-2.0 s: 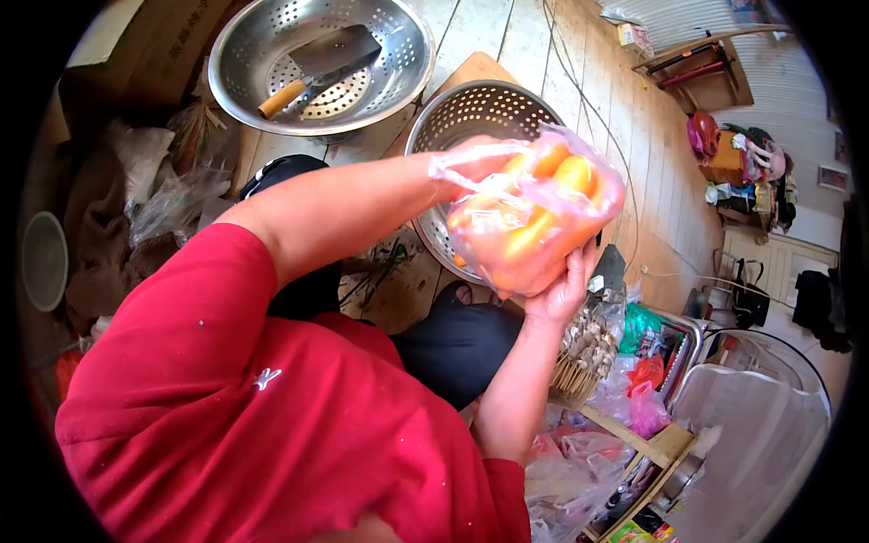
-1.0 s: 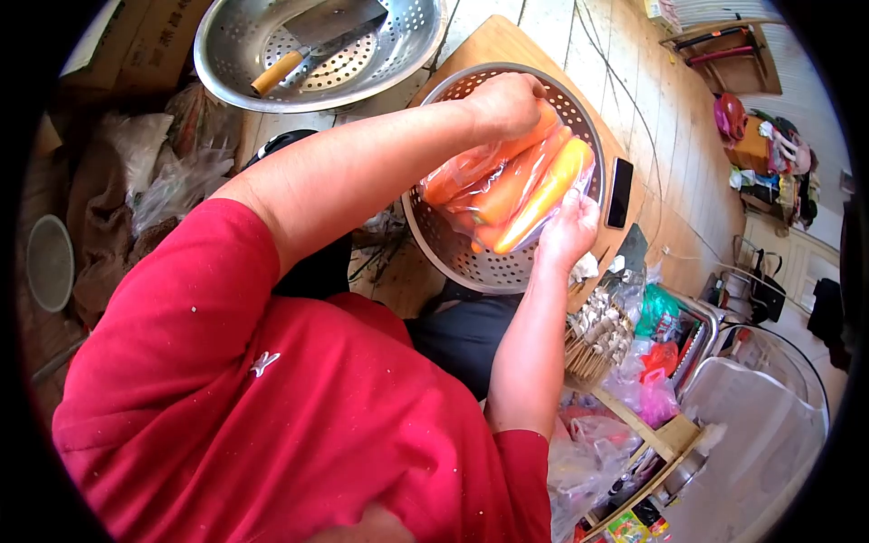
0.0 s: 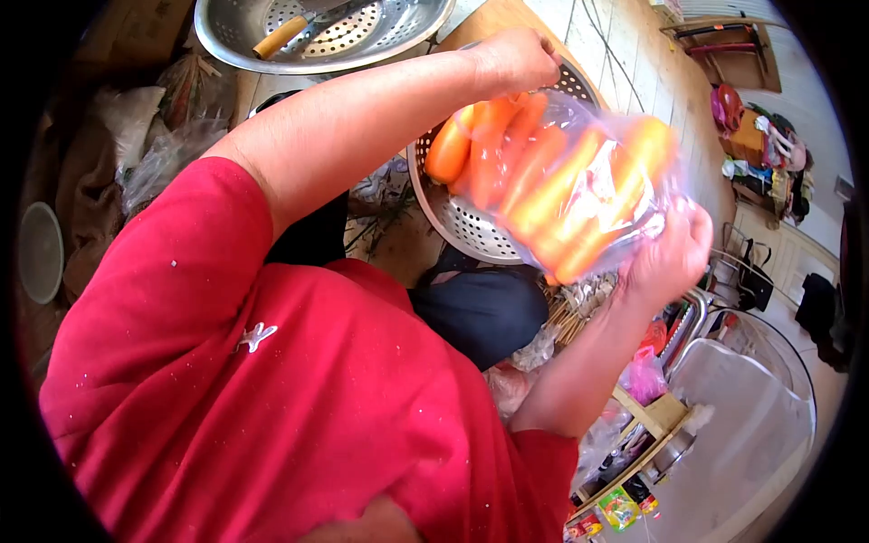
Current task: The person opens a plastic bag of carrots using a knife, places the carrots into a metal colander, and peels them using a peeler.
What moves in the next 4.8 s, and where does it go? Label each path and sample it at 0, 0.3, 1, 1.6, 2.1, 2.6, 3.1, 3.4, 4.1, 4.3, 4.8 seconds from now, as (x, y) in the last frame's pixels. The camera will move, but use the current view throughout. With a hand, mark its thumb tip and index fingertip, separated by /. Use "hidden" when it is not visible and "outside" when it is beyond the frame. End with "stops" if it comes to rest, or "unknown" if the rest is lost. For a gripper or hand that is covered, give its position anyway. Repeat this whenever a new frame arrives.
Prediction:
clear plastic bag: (577, 190) (649, 209) (699, 278) (533, 373) hidden (50, 195) (52, 181) stops
bunch of carrots: (543, 183) (513, 170) (516, 222) stops
thick carrot: hidden hidden (496, 112) (496, 112) (496, 112) (496, 112) (496, 112) (496, 112) (496, 112) (494, 115) (520, 104)
left hand: (553, 79)/(552, 75) (560, 78)/(559, 67) (581, 138)/(620, 115) (488, 388)/(589, 313) unknown
right hand: (681, 203)/(683, 200) (761, 238)/(754, 236) (824, 364)/(820, 354) (672, 405)/(697, 377) (380, 382)/(386, 353) (381, 394)/(384, 372) (428, 350)/(430, 334) (545, 277)/(543, 270) (564, 216)/(551, 217) (549, 233)/(547, 235) (569, 312)/(573, 300)

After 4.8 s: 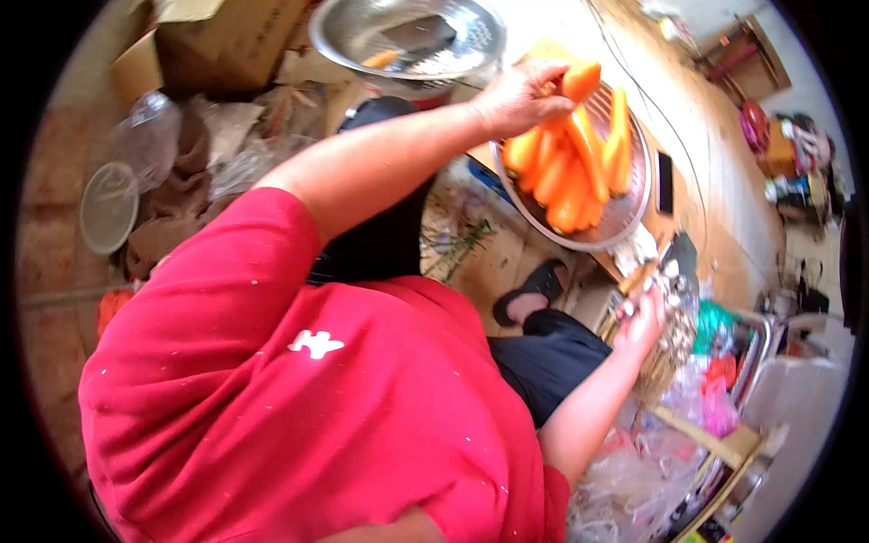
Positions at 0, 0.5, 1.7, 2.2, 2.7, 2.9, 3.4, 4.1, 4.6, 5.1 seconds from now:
thick carrot: (568, 92) (519, 282) (365, 224) (321, 178) (323, 125) (324, 109) (437, 267) (431, 212) (407, 227) (381, 207)
metal peeler: (631, 301) (531, 301) outside outside outside outside (653, 499) (423, 274) (428, 226) (413, 239)
left hand: (572, 110)/(575, 81) (503, 302)/(537, 302) (287, 321)/(425, 150) (376, 253)/(388, 189) unknown
right hand: (643, 292)/(645, 282) (549, 289)/(530, 274) unknown

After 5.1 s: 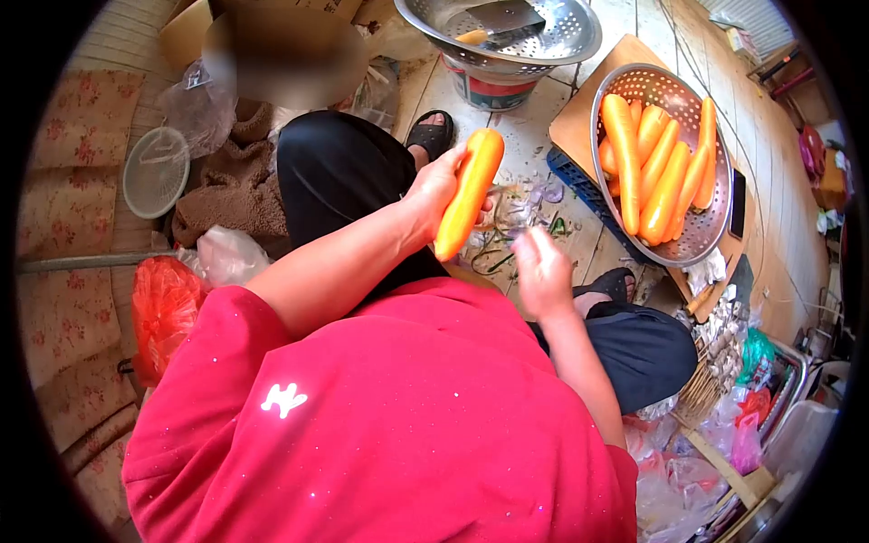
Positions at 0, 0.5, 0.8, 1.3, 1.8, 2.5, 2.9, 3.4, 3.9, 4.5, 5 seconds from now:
thick carrot: (468, 194) (461, 236) (458, 188) (456, 219) (466, 193) (465, 190) (464, 230) (471, 221) (472, 184) (469, 192) (466, 219)
metal peeler: (505, 233) (560, 197) (469, 232) (528, 190) (465, 241) (464, 236) (563, 185) (535, 206) (470, 236) (465, 236) (551, 206)
left hand: (464, 149)/(491, 172) (479, 189)/(497, 224) (458, 144)/(484, 167) (472, 178)/(493, 206) (469, 145)/(496, 173) (467, 138)/(491, 165) (486, 178)/(507, 210) (488, 163)/(507, 195) (472, 132)/(495, 157) (473, 133)/(497, 157) (483, 156)/(506, 186)
right hand: (521, 238)/(521, 245) (561, 215)/(558, 223) (494, 252)/(501, 257) (540, 210)/(534, 225) (495, 255)/(503, 262) (491, 251)/(498, 256) (563, 211)/(558, 230) (538, 217)/(537, 226) (489, 252)/(499, 256) (493, 251)/(502, 257) (547, 218)/(547, 230)

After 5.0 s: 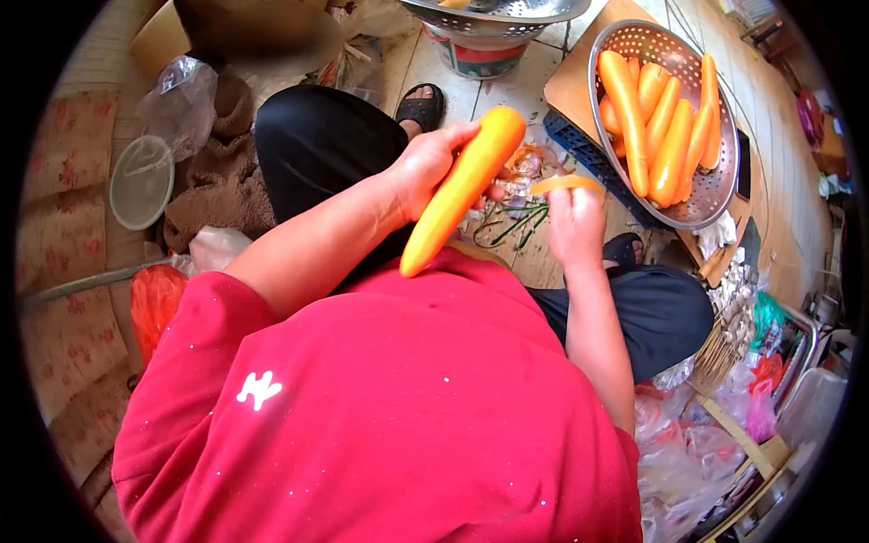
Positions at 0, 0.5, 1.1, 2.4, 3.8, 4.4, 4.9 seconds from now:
thick carrot: (463, 190) (468, 207) (477, 191) (461, 176) (454, 200) (467, 211) (457, 170)
metal peeler: (554, 170) (549, 148) (535, 161) (530, 168) (553, 143) (553, 151) (469, 209)
left hand: (476, 121)/(503, 152) (492, 137)/(512, 173) (490, 117)/(510, 146) (467, 102)/(495, 133) (483, 129)/(505, 165) (500, 140)/(515, 179) (464, 101)/(497, 132)
right hand: (551, 183)/(551, 197) (560, 173)/(557, 187) (536, 185)/(540, 193) (532, 193)/(534, 207) (560, 172)/(559, 180) (563, 170)/(566, 179) (493, 224)/(508, 226)

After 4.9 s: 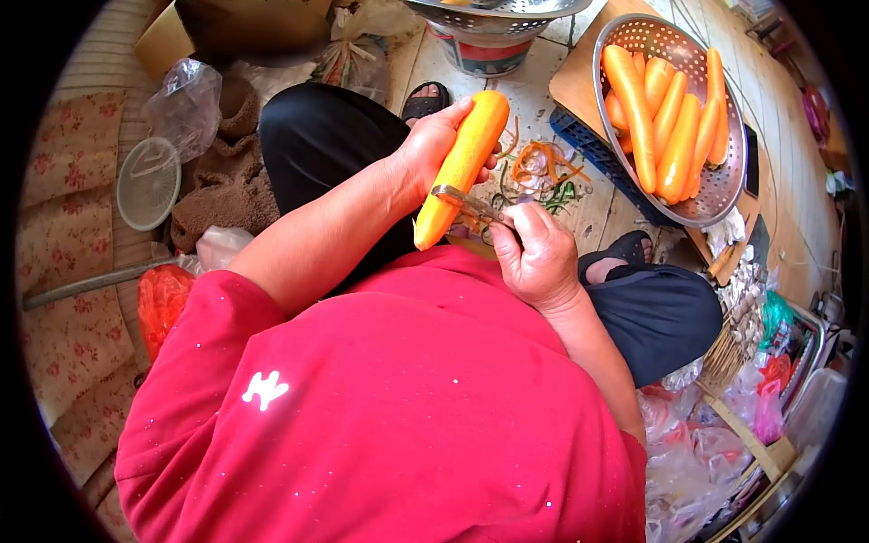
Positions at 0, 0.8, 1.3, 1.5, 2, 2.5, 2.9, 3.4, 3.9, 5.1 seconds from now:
thick carrot: (462, 167) (453, 202) (444, 199) (445, 200) (461, 189) (500, 127) (556, 109) (539, 118) (540, 115) (557, 132)
metal peeler: (472, 206) (560, 138) (542, 146) (525, 146) (535, 171) (551, 135) (555, 151) (536, 173) (535, 183) (547, 197)
cleaver with wooden handle: hidden hidden hidden hidden outside outside outside outside outside (649, 13)
wide-rimmed steel colander: (494, 12) (494, 12) (494, 12) (494, 12) (494, 12) (494, 12) (494, 12) (494, 12) (494, 12) outside
left hand: (467, 97)/(501, 128) (483, 125)/(507, 166) (473, 127)/(494, 168) (474, 128)/(497, 167) (481, 119)/(515, 163) (526, 67)/(519, 73) outside outside outside (484, 36)/(480, 16)
right hand: (498, 222)/(513, 223) (566, 162)/(567, 177) (552, 171)/(555, 184) (536, 175)/(543, 186) (533, 179)/(535, 192) (528, 165)/(524, 160) (518, 182)/(528, 151) (516, 193)/(528, 147) (522, 202)/(531, 155) (530, 219)/(541, 173)

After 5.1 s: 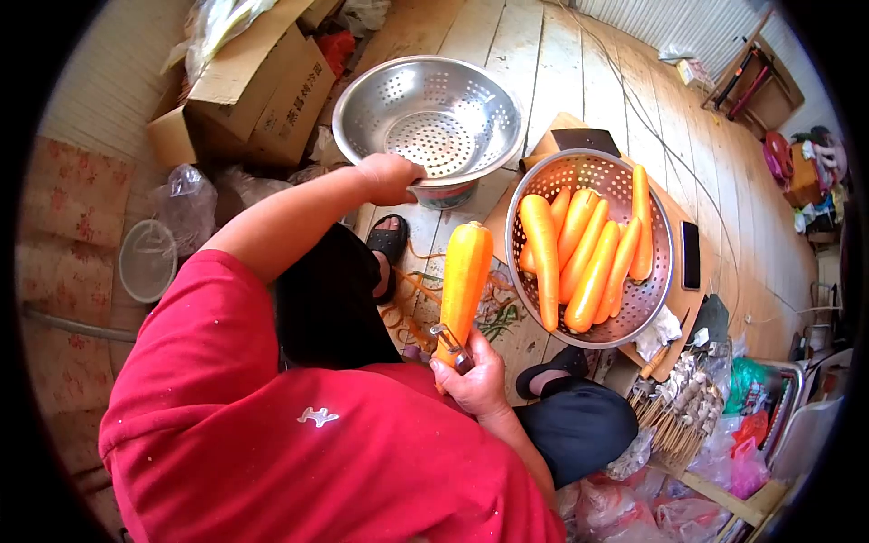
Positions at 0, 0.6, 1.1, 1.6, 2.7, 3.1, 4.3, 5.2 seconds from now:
thick carrot: (462, 292) (532, 347) (543, 380) (523, 365) (494, 270) (468, 176) (456, 139) (456, 139)
long tapered carrot: (543, 257) (543, 257) (543, 257) (543, 257) (543, 257) (543, 257) (541, 250) (434, 307)
metal peeler: (451, 345) (512, 428) (518, 455) (502, 437) (485, 315) (510, 302) (504, 364) (410, 367)
wide-rimmed steel colander: (428, 122) (365, 121) (380, 153) (346, 129) (433, 126) stops
left hand: (417, 200)/(418, 177) (221, 155)/(255, 143) (253, 196)/(281, 184) (276, 153)/(283, 142) (465, 258)/(498, 246) (474, 154)/(474, 158) (559, 229)/(536, 196) (437, 261)/(460, 289)
right hand: (434, 363)/(449, 325) (459, 434)/(477, 385) (467, 458)/(491, 411) (456, 443)/(475, 399) (450, 334)/(467, 301) (481, 321)/(492, 300) (485, 382)/(494, 362) (424, 384)/(435, 383)

